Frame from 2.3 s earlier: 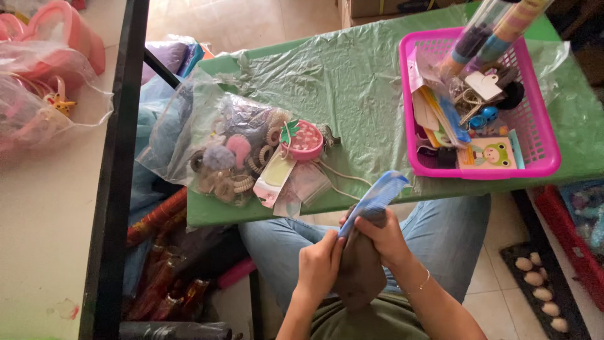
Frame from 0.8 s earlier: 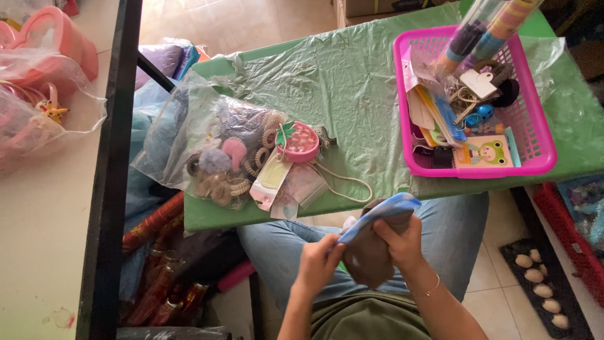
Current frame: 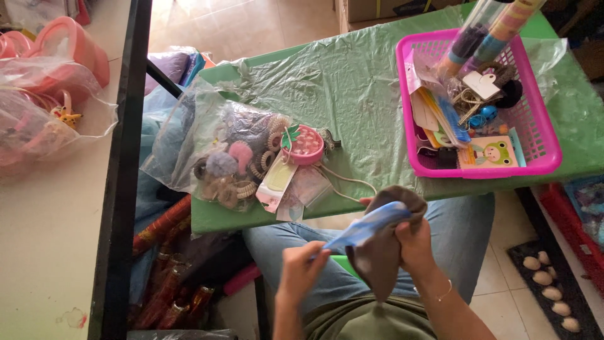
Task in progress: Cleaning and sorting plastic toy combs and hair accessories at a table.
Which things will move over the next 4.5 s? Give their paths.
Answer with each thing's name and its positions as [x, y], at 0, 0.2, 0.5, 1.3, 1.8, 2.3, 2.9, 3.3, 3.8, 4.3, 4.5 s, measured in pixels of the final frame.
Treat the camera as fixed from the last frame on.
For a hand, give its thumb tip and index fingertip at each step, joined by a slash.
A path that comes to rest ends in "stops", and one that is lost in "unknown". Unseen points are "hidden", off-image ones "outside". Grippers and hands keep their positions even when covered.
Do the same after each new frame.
blue comb with ring handle: [361, 229] [368, 228] [369, 228] [358, 231] [362, 230] [329, 203] [351, 210] [322, 232] [286, 237] [295, 183] [261, 157]
brown cleaning cloth: [383, 244] [384, 248] [382, 249] [386, 236] [389, 236] [366, 239] [371, 251] [363, 258] [348, 265] [357, 246] [350, 231]
left hand: [324, 246]/[323, 245] [339, 248]/[338, 247] [336, 248]/[336, 247] [325, 247]/[321, 242] [331, 246]/[331, 243] [331, 241]/[339, 242] [338, 241]/[339, 237] [322, 245]/[318, 229] [285, 236]/[299, 229] [309, 215]/[321, 214] [268, 179]/[267, 172]
right hand: [404, 224]/[383, 198] [400, 223]/[400, 201] [399, 223]/[400, 205] [427, 216]/[396, 181] [399, 215]/[401, 197] [405, 203]/[388, 199] [344, 241]/[335, 223] [337, 265]/[345, 257] [332, 272]/[342, 265] [341, 246]/[339, 239] [332, 212]/[330, 202]

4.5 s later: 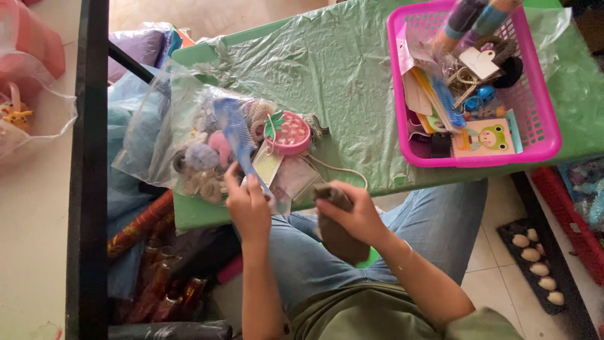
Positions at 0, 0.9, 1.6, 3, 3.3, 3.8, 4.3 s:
blue and white straight comb: [445, 100] [445, 100] [442, 96] [309, 244] [302, 252] [324, 226] [317, 235]
brown cleaning cloth: [339, 227] [492, 194] [477, 191] [333, 238] [339, 226] [340, 232] [345, 211]
left hand: [250, 174]/[250, 166] [465, 148]/[464, 135] [447, 135]/[459, 120] [318, 239]/[314, 231] [303, 256]/[295, 249] [329, 245]/[328, 234] [317, 252]/[310, 244]
right hand: [319, 207]/[317, 196] [509, 164]/[508, 152] [502, 154]/[498, 144] [317, 240]/[316, 225] [330, 227]/[327, 214] [333, 231]/[325, 219] [335, 213]/[331, 204]

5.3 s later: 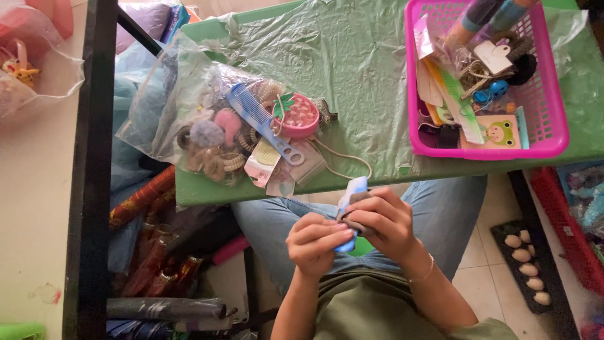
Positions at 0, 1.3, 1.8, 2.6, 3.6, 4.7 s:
blue and white straight comb: [351, 213] [340, 210] [391, 188] [335, 198] [304, 201] [332, 193]
brown cleaning cloth: [359, 215] [359, 228] [370, 223] [385, 213] [350, 235] [355, 220]
left hand: [347, 238]/[346, 231] [342, 214]/[337, 198] [350, 215]/[356, 210] [306, 212]/[302, 204] [325, 212]/[330, 213] [334, 212]/[343, 210]
right hand: [346, 222]/[352, 213] [347, 225]/[350, 207] [386, 197]/[390, 187] [393, 188]/[398, 178] [337, 243]/[329, 211] [339, 222]/[338, 193]

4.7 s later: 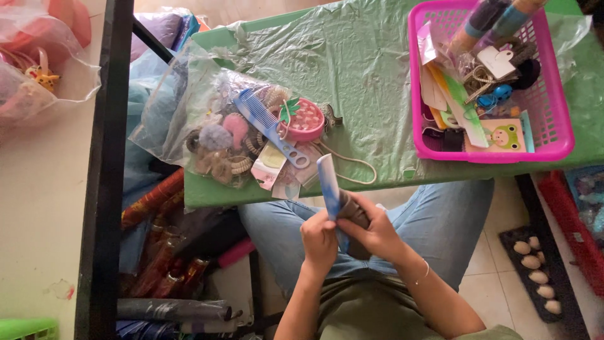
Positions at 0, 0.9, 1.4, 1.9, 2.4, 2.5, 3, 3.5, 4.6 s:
blue and white straight comb: [332, 196] [363, 189] [375, 205] [380, 202] [369, 202] [369, 203] [384, 201] [379, 208] [384, 205]
brown cleaning cloth: [355, 224] [366, 227] [379, 214] [374, 226] [385, 212] [384, 214] [387, 220] [399, 208] [390, 208]
left hand: [334, 215]/[343, 214] [344, 217]/[341, 229] [355, 224]/[345, 231] [358, 224]/[345, 232] [355, 225]/[342, 235] [356, 225]/[344, 235] [365, 225]/[355, 233] [369, 232]/[355, 238] [363, 232]/[347, 241]
right hand: [340, 225]/[339, 197] [361, 209]/[363, 198] [393, 218]/[379, 177] [368, 212]/[372, 199] [424, 212]/[383, 167] [385, 219]/[379, 174] [382, 204]/[387, 189] [396, 210]/[401, 170] [409, 184]/[412, 169]

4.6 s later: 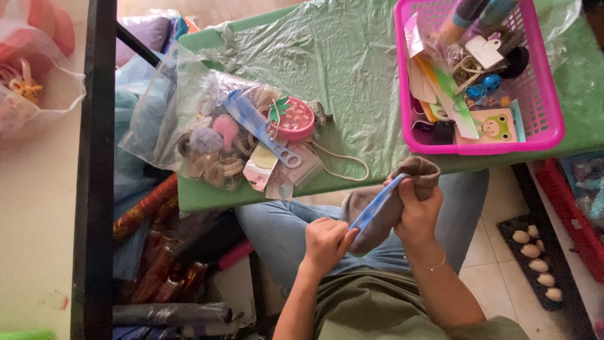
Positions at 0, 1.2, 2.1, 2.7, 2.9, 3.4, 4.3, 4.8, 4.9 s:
blue and white straight comb: [377, 203] [347, 128] stops
green and white comb: [452, 96] [452, 96] [418, 173] [365, 208] [357, 210] [343, 216] [345, 220] [353, 220] [349, 226]
brown cleaning cloth: [385, 206] [452, 212] [413, 207] [364, 230] [360, 224] [354, 213] [359, 209] [366, 232] [359, 234]
left hand: [360, 231]/[344, 240] [468, 151]/[491, 139] [398, 225]/[407, 212] [356, 246]/[355, 244] [346, 229]/[346, 229] [336, 239]/[328, 233] [335, 262]/[328, 244] [369, 257]/[362, 247] [372, 255]/[365, 243]
right hand: [402, 181]/[405, 166] [513, 185]/[504, 175] [390, 223]/[408, 194] [350, 235]/[358, 223] [348, 217]/[351, 213] [344, 210]/[347, 207] [353, 216]/[357, 211] [364, 256]/[359, 221] [354, 258]/[353, 226]

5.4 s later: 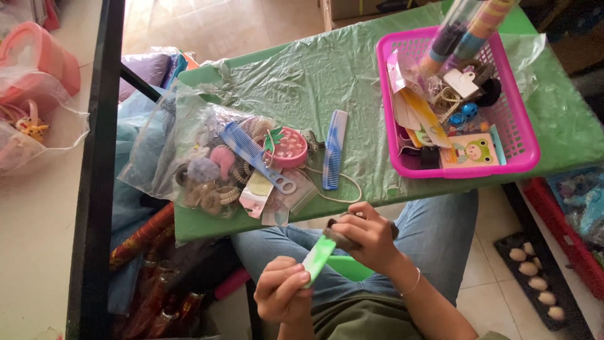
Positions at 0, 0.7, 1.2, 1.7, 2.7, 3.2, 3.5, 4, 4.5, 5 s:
green and white comb: [320, 256] [324, 248] [332, 255] [356, 232] [326, 257] [316, 244] [334, 217] [317, 203] [359, 228] [338, 253]
brown cleaning cloth: [349, 236] [358, 223] [355, 225] [367, 239] [367, 220] [367, 254] [367, 239] [376, 236] stops
left hand: [317, 285]/[305, 270] [314, 284]/[307, 265] [327, 292]/[319, 277] [363, 271]/[353, 261] [299, 311]/[303, 288] [272, 230]/[277, 225] [320, 222]/[312, 207] [321, 219]/[324, 213] [350, 246]/[349, 231] [327, 266]/[325, 253]
right hand: [334, 237]/[334, 229] [342, 226]/[342, 217] [341, 225]/[348, 223] [347, 246]/[356, 240] [351, 218]/[357, 211] [351, 263]/[339, 237] [348, 241]/[345, 224] [387, 231]/[369, 195] [379, 217]/[382, 206] [368, 257]/[361, 229]

